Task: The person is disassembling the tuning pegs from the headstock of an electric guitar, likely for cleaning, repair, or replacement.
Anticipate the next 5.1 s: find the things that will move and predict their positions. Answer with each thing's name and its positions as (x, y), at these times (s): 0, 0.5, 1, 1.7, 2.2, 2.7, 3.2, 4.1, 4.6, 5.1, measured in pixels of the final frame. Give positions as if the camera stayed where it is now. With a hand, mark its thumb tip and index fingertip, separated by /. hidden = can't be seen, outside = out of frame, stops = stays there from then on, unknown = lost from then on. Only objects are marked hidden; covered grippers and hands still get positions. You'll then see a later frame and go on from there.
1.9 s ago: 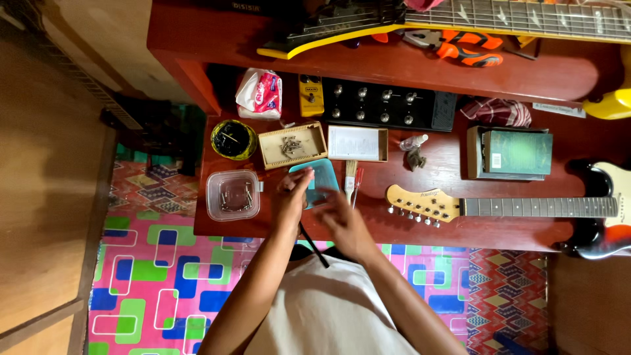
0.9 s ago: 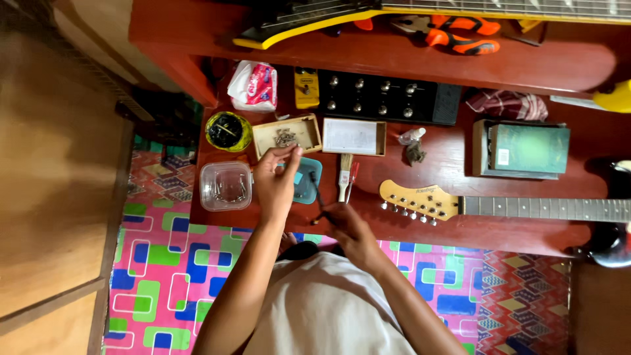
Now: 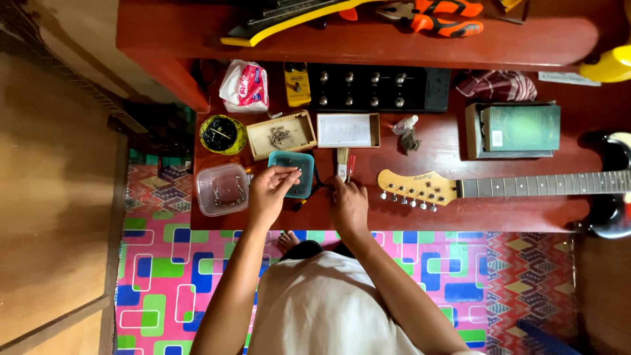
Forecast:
small red-handled screwdriver: (351, 168) (351, 168) (351, 168) (351, 168) (351, 168) (351, 168) (351, 185) (303, 178) (257, 172) (220, 147)
left hand: (299, 175)/(297, 169) (303, 180)/(299, 178) (283, 180)/(283, 175) (276, 187)/(279, 181) (273, 217)/(274, 213) (277, 210)/(278, 206) (324, 220)/(331, 213) (347, 196)/(329, 183) (265, 176)/(275, 165) (194, 134)/(205, 119)
right hand: (328, 190)/(327, 186) (309, 193)/(310, 181) (284, 184)/(285, 179) (297, 179)/(294, 173) (302, 175)/(298, 180) (296, 173)/(293, 169) (349, 162)/(360, 163) (395, 167)/(405, 163) (278, 206)/(276, 195) (223, 166)/(226, 150)

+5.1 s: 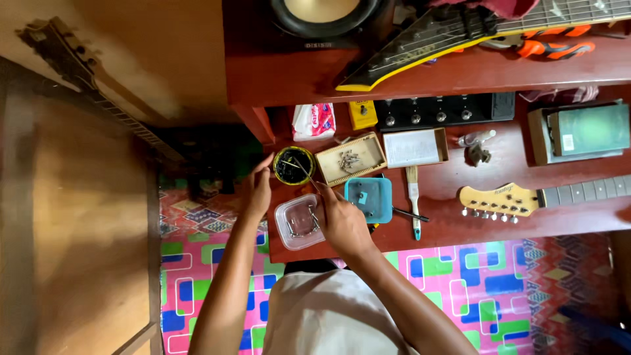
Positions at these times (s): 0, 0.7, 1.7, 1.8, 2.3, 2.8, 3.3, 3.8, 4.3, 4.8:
small red-handled screwdriver: (314, 183) (309, 191) (589, 233) (590, 225) (571, 207) (564, 220) (560, 226) (536, 239) (525, 238) (534, 235)
left hand: (266, 166)/(273, 149) (267, 172)/(274, 156) (502, 224)/(504, 201) (504, 222)/(503, 195) (504, 214)/(499, 193) (495, 216)/(500, 194) (493, 216)/(500, 195) (488, 214)/(497, 196) (489, 216)/(497, 199) (489, 216)/(497, 203)
right hand: (317, 202)/(313, 184) (331, 208)/(320, 196) (597, 242)/(595, 238) (595, 233)/(593, 228) (581, 212)/(581, 210) (575, 227)/(571, 222) (571, 235)/(570, 232) (550, 261)/(531, 244) (537, 265)/(527, 241) (547, 263)/(535, 240)

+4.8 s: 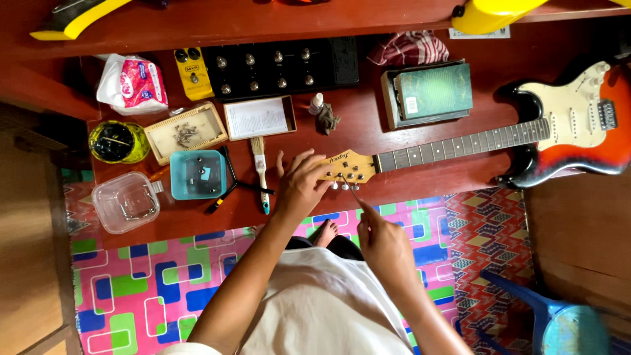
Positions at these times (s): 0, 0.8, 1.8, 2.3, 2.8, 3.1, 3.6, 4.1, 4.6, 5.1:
small red-handled screwdriver: (356, 198) (368, 209) (364, 169) (363, 187) (363, 195) (290, 209) (123, 149) (113, 152) (100, 156) (189, 187)
left hand: (330, 183)/(333, 169) (329, 187)/(330, 162) (329, 186)/(329, 161) (331, 186)/(330, 161) (307, 183)/(308, 161) (123, 169)/(53, 142) (130, 169)/(100, 129) (127, 169)/(99, 132) (128, 169)/(99, 132) (64, 172)/(47, 140)
right hand: (363, 225)/(359, 203) (378, 225)/(367, 213) (377, 160)/(376, 162) (381, 201)/(377, 198) (378, 205)/(373, 204) (303, 227)/(302, 217) (123, 162)/(133, 158) (117, 166)/(123, 161) (112, 176)/(114, 165) (213, 213)/(196, 193)

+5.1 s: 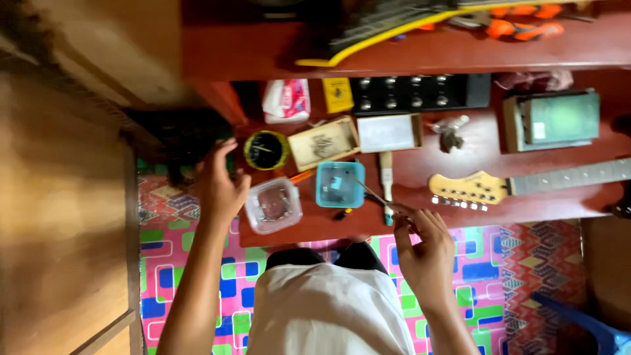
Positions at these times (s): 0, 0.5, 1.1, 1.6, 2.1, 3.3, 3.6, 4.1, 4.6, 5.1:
small red-handled screwdriver: (381, 200) (515, 197) (502, 189) (498, 193) (486, 216) (492, 208) (496, 208) (490, 211) (484, 197) (487, 210)
left hand: (237, 174)/(233, 145) (456, 213)/(442, 172) (472, 211)/(458, 172) (467, 210)/(453, 175) (466, 210)/(451, 176) (462, 210)/(451, 179) (458, 209)/(452, 178) (455, 210)/(449, 179) (460, 210)/(451, 180) (462, 212)/(451, 181)
right hand: (406, 226)/(391, 206) (537, 204)/(528, 203) (526, 185)/(532, 188) (523, 191)/(519, 189) (497, 237)/(480, 217) (515, 225)/(500, 216) (514, 225)/(500, 216) (508, 230)/(495, 221) (507, 204)/(500, 205) (507, 228)/(493, 216)

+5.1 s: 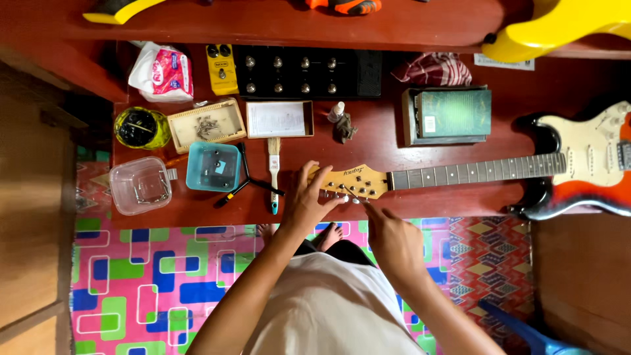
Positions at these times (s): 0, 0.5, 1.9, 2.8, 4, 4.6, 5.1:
small red-handled screwdriver: (357, 198) (361, 179) (350, 185) (353, 188) (382, 203) (140, 140) (132, 140)
left hand: (343, 201)/(331, 169) (344, 203)/(331, 171) (342, 206)/(335, 173) (341, 205)/(332, 172) (293, 218)/(286, 215) (110, 153)/(107, 126) (115, 151)/(127, 134)
right hand: (373, 217)/(364, 205) (370, 170)/(371, 170) (372, 171)/(374, 182) (363, 177)/(366, 176) (383, 216)/(379, 203) (146, 153)/(149, 150) (136, 156)/(142, 152)

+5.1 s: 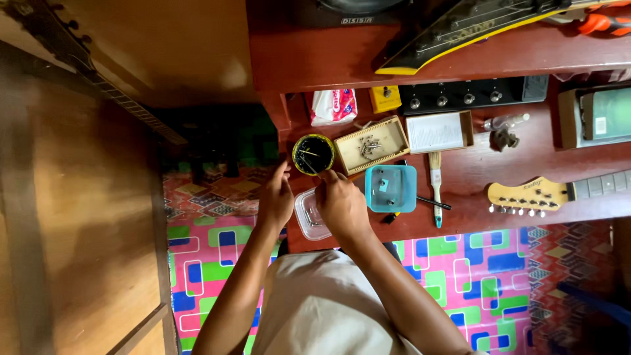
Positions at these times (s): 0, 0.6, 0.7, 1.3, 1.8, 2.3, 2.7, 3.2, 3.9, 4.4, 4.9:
small red-handled screwdriver: (314, 171) (355, 198) (378, 209) (588, 244) (555, 213) (549, 213) (553, 236) (558, 210) (544, 198) (531, 204) (526, 203)
left hand: (284, 180)/(287, 161) (274, 186)/(280, 167) (272, 191)/(281, 176) (502, 227)/(509, 198) (503, 216)/(503, 185) (503, 215)/(505, 183) (500, 217)/(502, 184) (508, 219)/(507, 185) (502, 216)/(496, 182) stops
right hand: (322, 186)/(321, 181) (372, 218)/(367, 205) (409, 234)/(401, 224) (593, 258)/(588, 249) (571, 225)/(568, 224) (572, 224)/(562, 222) (560, 243)/(550, 236) (582, 217)/(574, 222) (568, 186)/(564, 187) (540, 183)/(546, 184) (548, 191)/(561, 189)

